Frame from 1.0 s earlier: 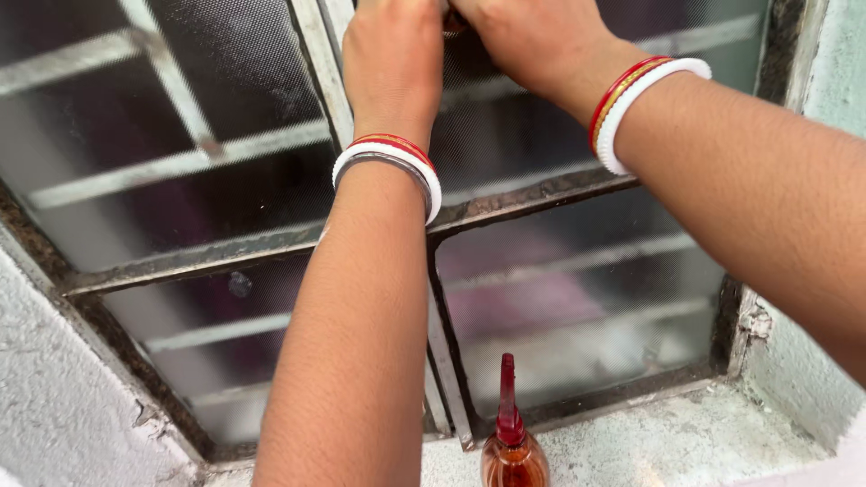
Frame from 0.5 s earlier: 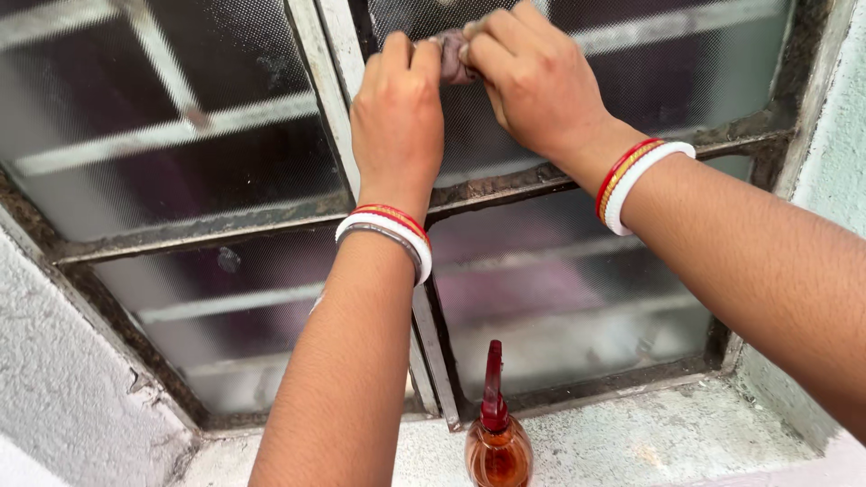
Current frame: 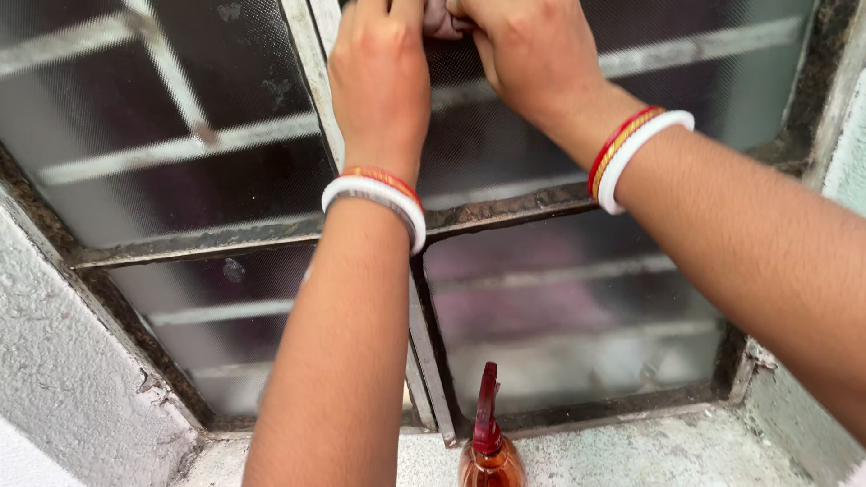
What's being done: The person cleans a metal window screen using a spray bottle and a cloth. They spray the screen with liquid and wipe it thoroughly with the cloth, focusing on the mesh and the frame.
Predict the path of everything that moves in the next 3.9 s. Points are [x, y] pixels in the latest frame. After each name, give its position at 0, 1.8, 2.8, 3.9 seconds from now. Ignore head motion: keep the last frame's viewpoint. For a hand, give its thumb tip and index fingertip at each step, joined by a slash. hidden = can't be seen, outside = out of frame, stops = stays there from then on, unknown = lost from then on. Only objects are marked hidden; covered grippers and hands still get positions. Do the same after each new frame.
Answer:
crumpled mauve cloth: [441, 16] [437, 57] [451, 132] [516, 177]
left hand: [405, 20]/[414, 8] [410, 63]/[412, 46] [440, 152]/[437, 120] [507, 203]/[499, 166]

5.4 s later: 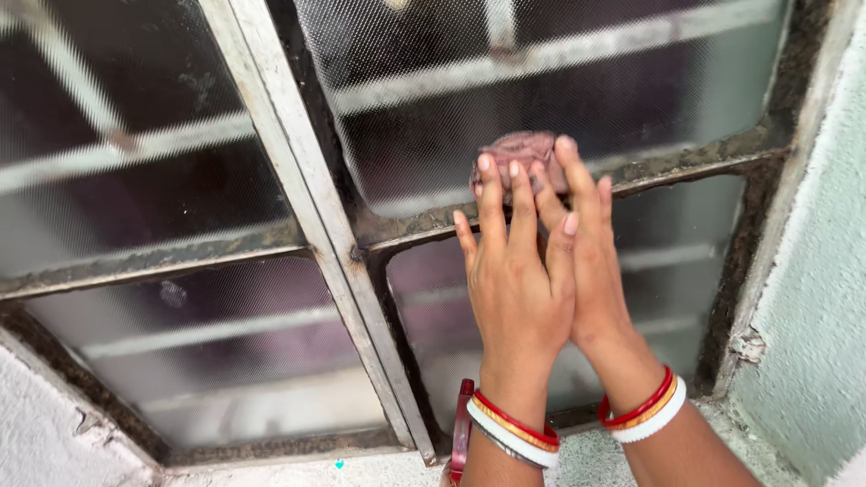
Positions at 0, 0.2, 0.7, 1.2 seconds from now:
crumpled mauve cloth: [521, 161] [533, 109] [563, 160] [588, 101]
left hand: [573, 214]/[518, 160] [588, 168]/[527, 111] [604, 204]/[559, 159] [581, 141]/[579, 94]
right hand: [530, 221]/[531, 165] [550, 167]/[542, 111] [580, 208]/[581, 161] [598, 146]/[596, 91]

